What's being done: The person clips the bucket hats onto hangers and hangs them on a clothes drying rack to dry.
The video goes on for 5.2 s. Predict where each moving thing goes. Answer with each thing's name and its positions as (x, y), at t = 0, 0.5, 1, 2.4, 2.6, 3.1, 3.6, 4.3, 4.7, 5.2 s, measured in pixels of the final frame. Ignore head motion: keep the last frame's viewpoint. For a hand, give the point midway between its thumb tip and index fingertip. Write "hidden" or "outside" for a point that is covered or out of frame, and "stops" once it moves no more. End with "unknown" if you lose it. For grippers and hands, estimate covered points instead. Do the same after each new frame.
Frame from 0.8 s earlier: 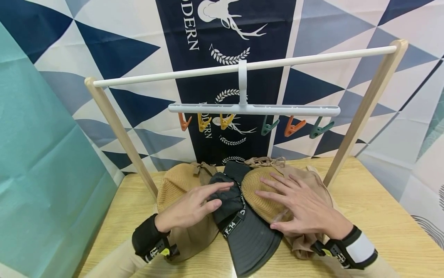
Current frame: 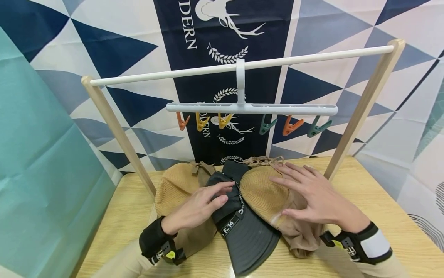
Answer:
left hand: (240, 189) (242, 193) (248, 204) (250, 200) (251, 197) (249, 192) (253, 189) (258, 186) (261, 183) unknown
right hand: (283, 195) (294, 188) (292, 190) (291, 192) (290, 192) (288, 193) (287, 193) stops

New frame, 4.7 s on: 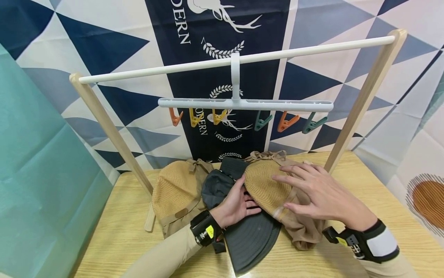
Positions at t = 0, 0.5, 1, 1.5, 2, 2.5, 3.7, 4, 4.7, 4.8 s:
tan woven bucket hat with beige brim: (280, 197) (280, 198) (280, 198) (280, 199) (280, 200) (282, 201) (288, 207) (287, 210) (265, 214) (261, 211)
right hand: (284, 191) (283, 193) (284, 192) (285, 192) (286, 191) (286, 188) (294, 182) stops

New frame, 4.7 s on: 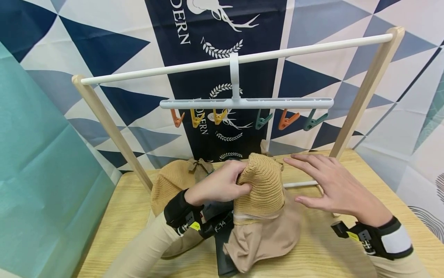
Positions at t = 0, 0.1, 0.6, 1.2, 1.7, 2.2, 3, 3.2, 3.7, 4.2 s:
tan woven bucket hat with beige brim: (264, 208) (260, 205) (255, 198) (260, 194) (269, 203) (273, 200) (271, 194) (276, 187) stops
left hand: (258, 184) (254, 183) (246, 180) (251, 176) (257, 183) (258, 181) (258, 176) (260, 175) (251, 174) (251, 176)
right hand: (296, 180) (297, 179) (301, 177) (303, 178) (295, 184) (308, 195) (312, 180) (310, 173) (320, 172) (319, 172)

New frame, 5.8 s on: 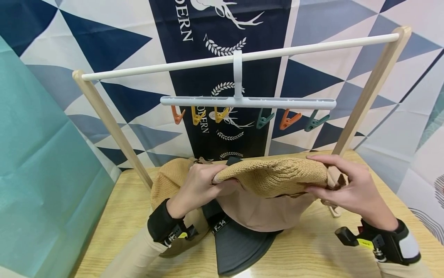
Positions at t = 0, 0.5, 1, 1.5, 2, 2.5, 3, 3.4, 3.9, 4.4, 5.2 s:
tan woven bucket hat with beige brim: (268, 190) (256, 190) (257, 197) (258, 201) (258, 205) (259, 206) (262, 211) (261, 212) (262, 215) stops
pale blue hanger with colored clips: (245, 102) (245, 102) (245, 102) (245, 102) (245, 102) (245, 102) (245, 102) (244, 102) (245, 103) (242, 104) (235, 110)
left hand: (241, 179) (228, 180) (228, 187) (229, 189) (230, 192) (230, 193) (234, 197) (234, 199) (234, 200) stops
right hand: (317, 174) (318, 171) (319, 171) (338, 150) (351, 117) (348, 103) (332, 102) (332, 106) (333, 112) (329, 120) (318, 145)

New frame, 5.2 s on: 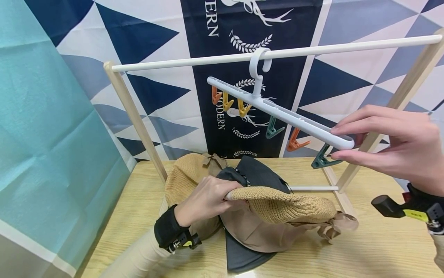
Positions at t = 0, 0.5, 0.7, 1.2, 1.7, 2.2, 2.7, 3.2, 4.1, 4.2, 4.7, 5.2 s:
pale blue hanger with colored clips: (263, 105) (264, 105) (262, 106) (245, 109) (227, 107) (216, 107) (220, 104) stops
right hand: (347, 145) (351, 144) (348, 147) (320, 153) (296, 149) (283, 148) (295, 139) (303, 136) (305, 134) (303, 134) (296, 136) (290, 135)

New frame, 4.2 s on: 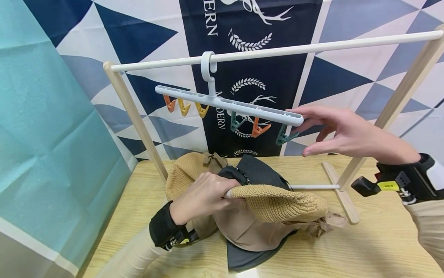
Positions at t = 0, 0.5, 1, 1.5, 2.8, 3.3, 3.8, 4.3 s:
right hand: (303, 134) (296, 135) (290, 135) (290, 139) stops

